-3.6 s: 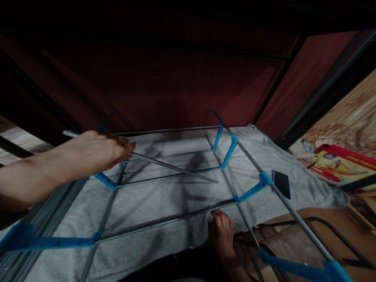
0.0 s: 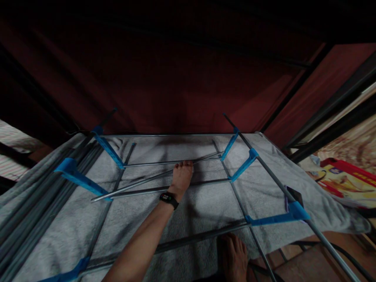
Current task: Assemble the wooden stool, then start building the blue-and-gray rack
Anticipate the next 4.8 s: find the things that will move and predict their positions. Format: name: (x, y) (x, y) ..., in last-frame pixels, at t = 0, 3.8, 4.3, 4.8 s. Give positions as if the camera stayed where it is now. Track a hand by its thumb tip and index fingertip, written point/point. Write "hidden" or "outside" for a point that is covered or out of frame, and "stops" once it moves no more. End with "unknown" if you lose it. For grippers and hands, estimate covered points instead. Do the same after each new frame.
gray metal rod: (161, 175) (175, 162) stops
left hand: (188, 168)/(191, 164) (151, 172)/(152, 164) (122, 178)/(115, 167) (120, 175)/(115, 167)

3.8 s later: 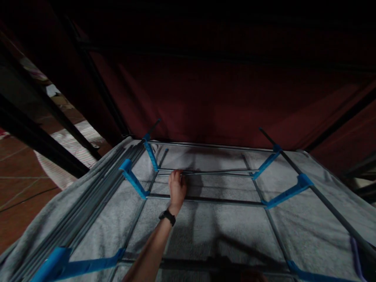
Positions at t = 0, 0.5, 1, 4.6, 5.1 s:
gray metal rod: (204, 172) (203, 173) (203, 174) (202, 163) (202, 165)
left hand: (182, 178)/(183, 171) (156, 179)/(152, 168) (155, 176)/(152, 168) (147, 157)/(154, 163) (148, 156)/(153, 162)

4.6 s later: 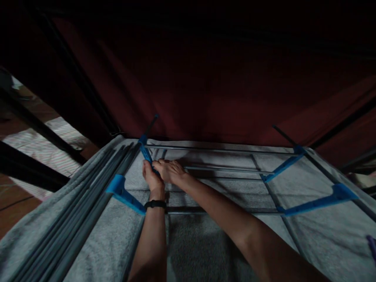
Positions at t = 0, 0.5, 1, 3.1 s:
right hand: (157, 169)/(154, 170) (159, 174)/(157, 174) (160, 174)/(160, 176) (191, 181)/(186, 170)

